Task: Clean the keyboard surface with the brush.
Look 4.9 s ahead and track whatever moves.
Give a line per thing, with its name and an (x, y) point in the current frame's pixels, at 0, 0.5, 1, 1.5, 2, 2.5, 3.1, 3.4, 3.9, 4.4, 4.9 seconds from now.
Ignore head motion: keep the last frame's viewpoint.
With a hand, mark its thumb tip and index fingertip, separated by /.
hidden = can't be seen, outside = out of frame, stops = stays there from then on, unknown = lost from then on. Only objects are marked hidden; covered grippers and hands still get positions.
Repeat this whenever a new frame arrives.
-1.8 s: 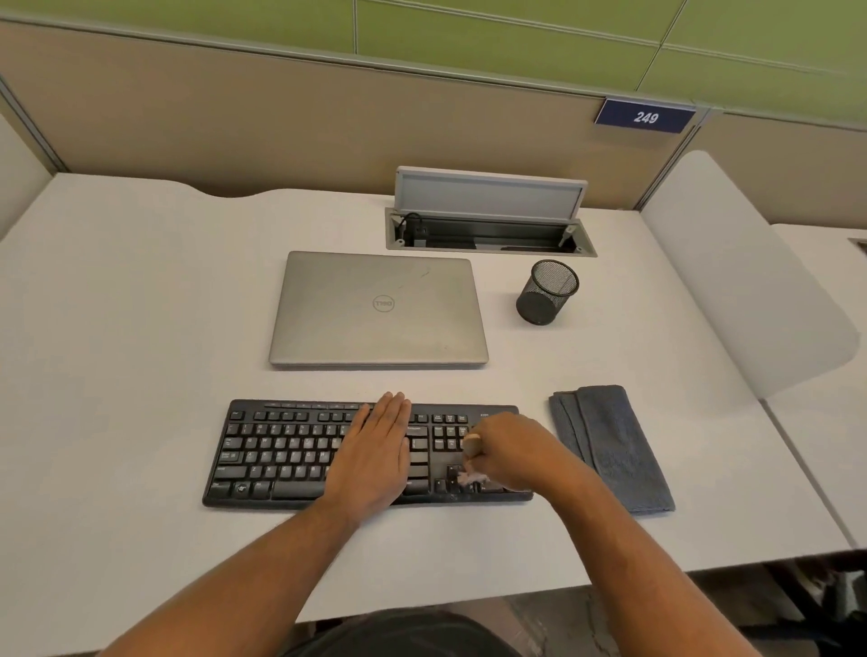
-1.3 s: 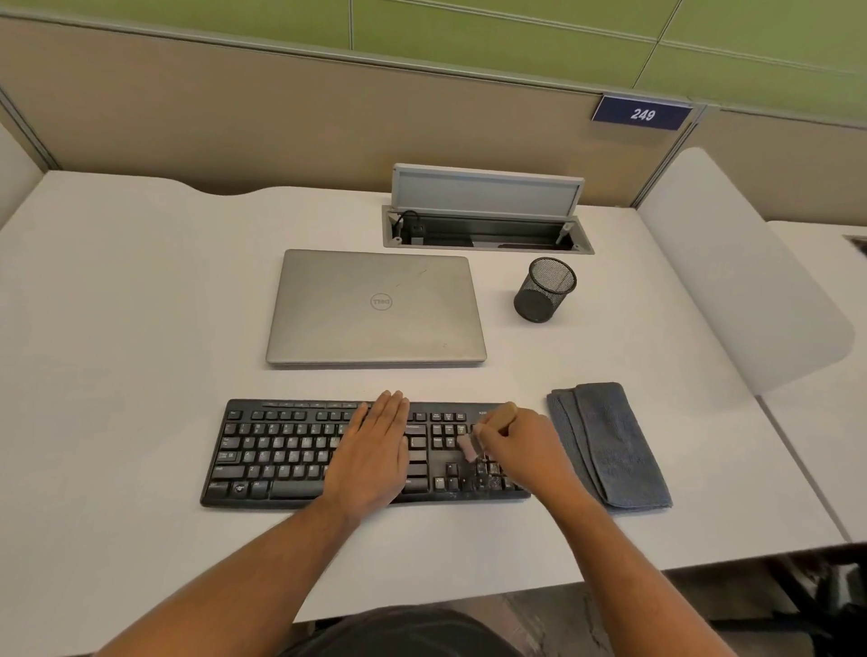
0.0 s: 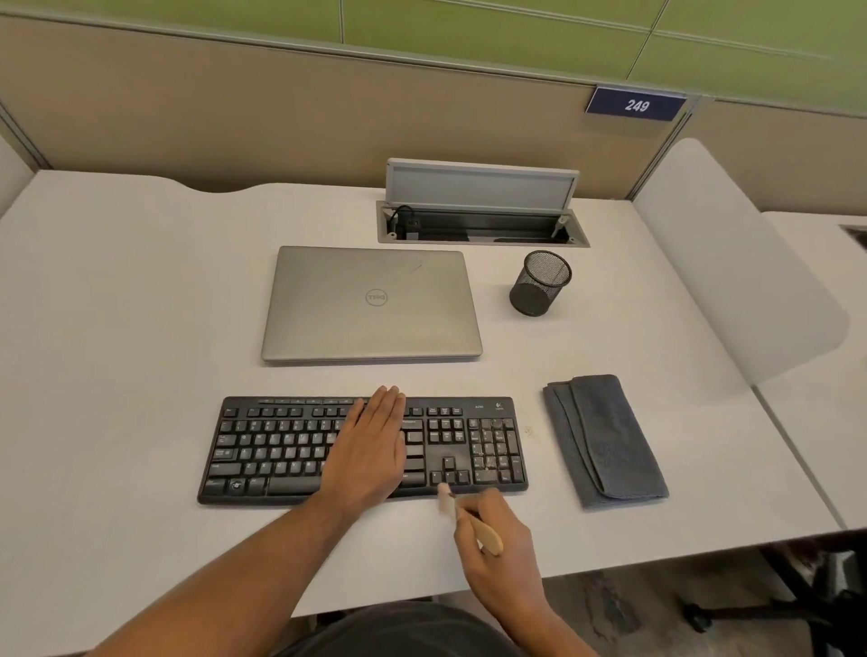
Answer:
small wooden-handled brush: (467, 519) (456, 508) (439, 487) (458, 440) (447, 442) (450, 377) (466, 396) (468, 379) (454, 390) (448, 414) (468, 396)
right hand: (463, 511)/(460, 515) (446, 500)/(445, 507) (430, 488)/(439, 507) (449, 443)/(445, 448) (439, 448)/(440, 455) (451, 375)/(445, 389) (463, 405)/(460, 405) (471, 376)/(467, 404) (449, 392)/(449, 405) (444, 416)/(445, 419) (464, 388)/(468, 403)

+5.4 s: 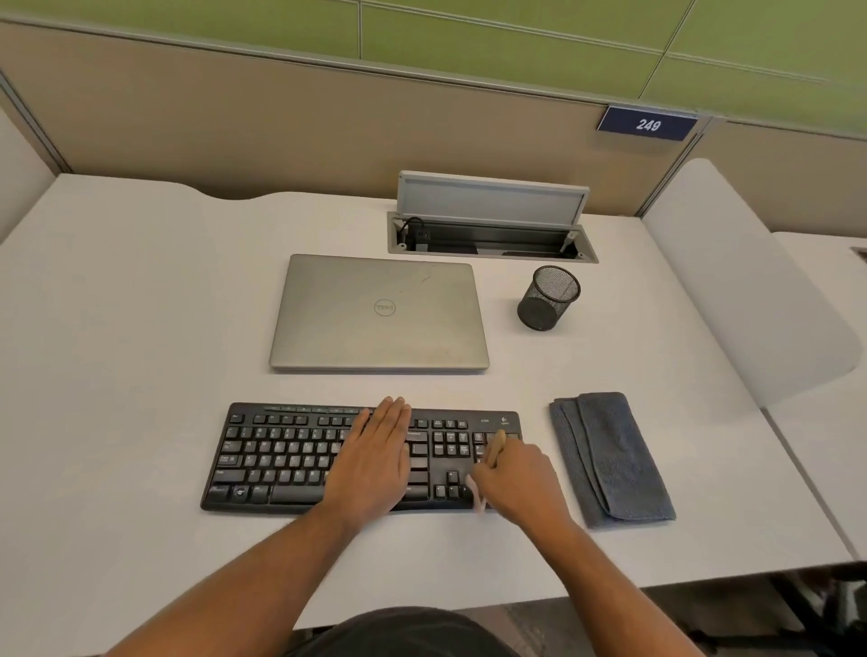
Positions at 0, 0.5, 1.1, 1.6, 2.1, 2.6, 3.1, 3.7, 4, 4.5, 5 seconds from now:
small wooden-handled brush: (488, 466) (481, 451) (459, 469) (491, 482) (484, 495) (456, 510) (451, 509) (472, 520) (501, 487) (539, 433) (483, 425)
left hand: (406, 444)/(405, 404) (405, 443)/(405, 403) (406, 442)/(405, 402) (405, 444)/(405, 406) (405, 445)/(403, 408) (406, 444)/(405, 404) (405, 445)/(405, 406) (406, 445)/(404, 407) (405, 444)/(404, 405) (412, 440)/(408, 402) (432, 446)/(430, 404)
right hand: (485, 470)/(496, 490) (485, 448)/(477, 479) (457, 459)/(458, 483) (477, 483)/(493, 508) (469, 488)/(471, 507) (445, 502)/(444, 517) (439, 501)/(439, 502) (453, 509)/(459, 513) (487, 478)/(486, 486) (530, 429)/(520, 434) (486, 433)/(477, 450)

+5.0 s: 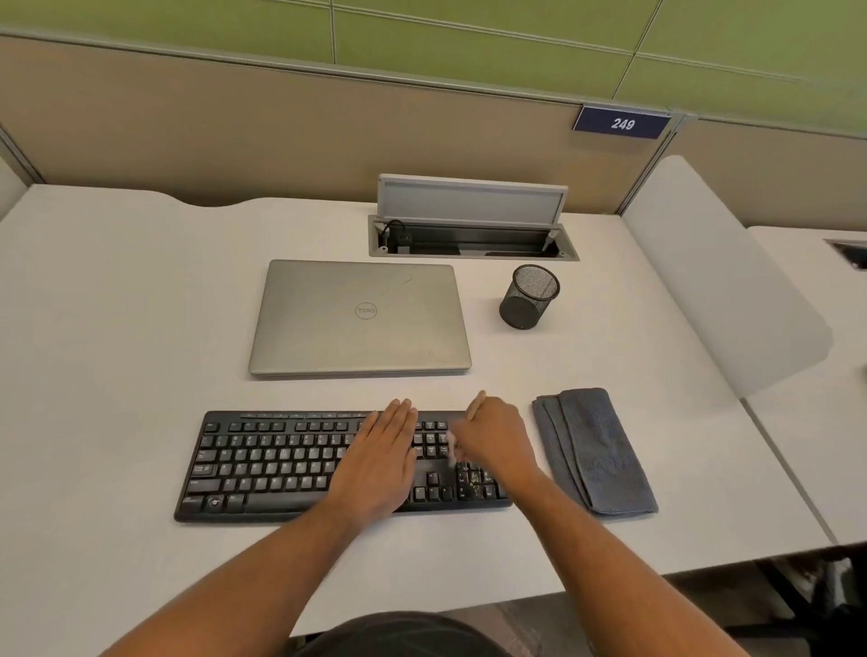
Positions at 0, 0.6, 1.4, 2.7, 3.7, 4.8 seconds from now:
small wooden-handled brush: (465, 424) (525, 405) (532, 420) (500, 406) (479, 425) (507, 407)
right hand: (467, 432)/(459, 449) (520, 412)/(516, 417) (537, 417)/(529, 442) (501, 405)/(491, 419) (489, 419)/(490, 440) (506, 409)/(504, 411)

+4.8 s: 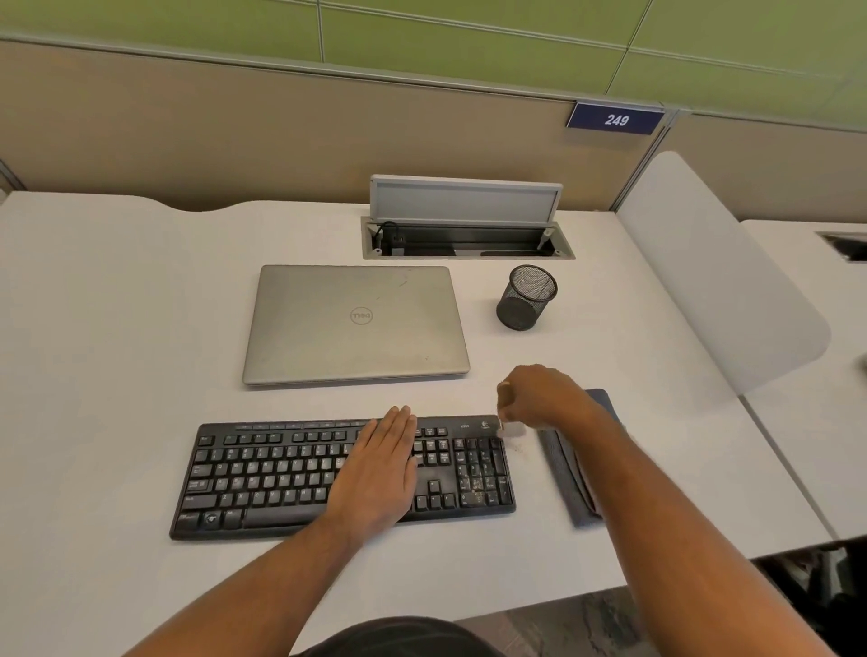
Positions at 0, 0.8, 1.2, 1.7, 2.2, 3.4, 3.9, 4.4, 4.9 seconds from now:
small wooden-handled brush: (507, 412) (490, 417) (474, 414) (479, 439) (501, 412) (472, 435) (483, 433) (476, 434) (474, 435)
right hand: (506, 414)/(504, 416) (493, 406)/(499, 420) (471, 415)/(470, 420) (482, 433)/(492, 448) (507, 411)/(505, 429) (478, 439)/(467, 439) (491, 437)/(481, 440) (477, 441)/(470, 442) (474, 435)/(467, 438)

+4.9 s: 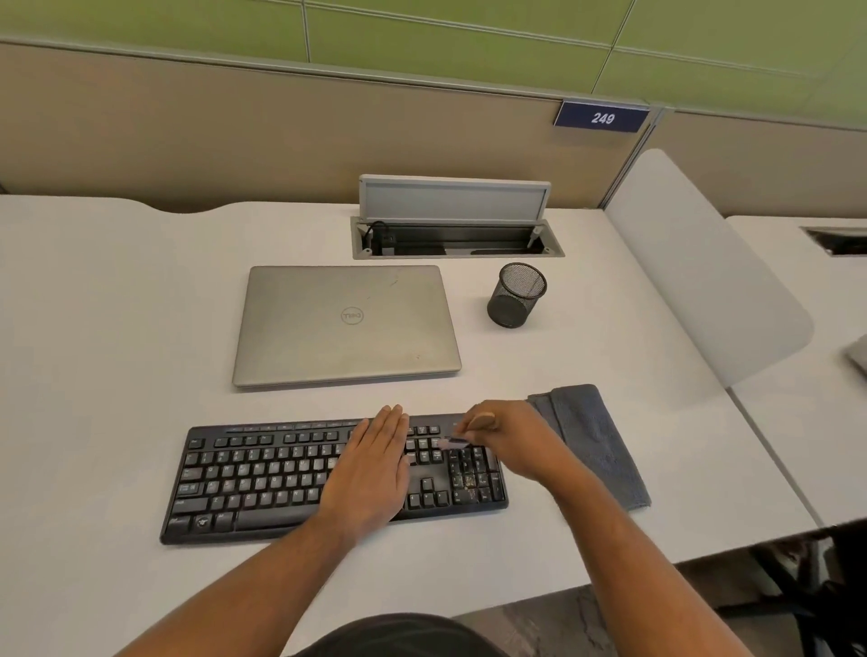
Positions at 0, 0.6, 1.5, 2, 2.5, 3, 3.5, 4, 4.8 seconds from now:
small wooden-handled brush: (466, 432) (484, 436) (475, 433) (496, 430) (487, 430) (479, 440) (491, 459) (505, 429) (458, 455)
right hand: (466, 433)/(459, 436) (497, 437)/(487, 436) (474, 423)/(473, 431) (500, 415)/(498, 438) (492, 416)/(486, 447) (482, 425)/(479, 452) (501, 433)/(501, 467) (509, 418)/(506, 450) (452, 451)/(451, 457)

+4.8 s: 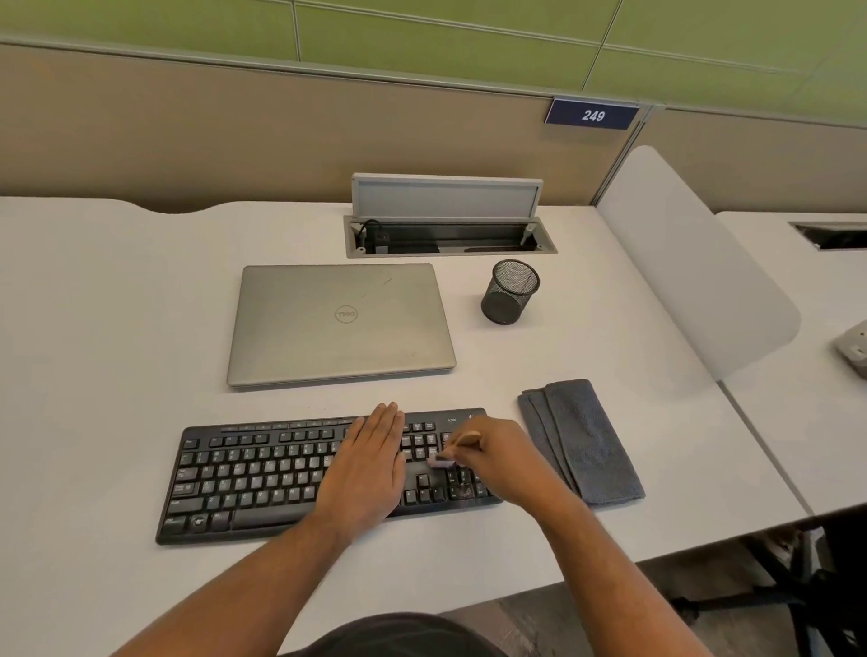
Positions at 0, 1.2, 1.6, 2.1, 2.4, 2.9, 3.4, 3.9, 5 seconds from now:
small wooden-handled brush: (452, 450) (468, 445) (456, 449) (474, 440) (477, 439) (491, 450) (508, 435) (503, 449) (504, 457)
right hand: (447, 446)/(446, 452) (470, 443)/(465, 452) (455, 447)/(451, 451) (481, 432)/(482, 458) (481, 431)/(482, 458) (498, 438)/(499, 469) (509, 430)/(507, 456) (505, 440)/(503, 459) (507, 453)/(508, 463)

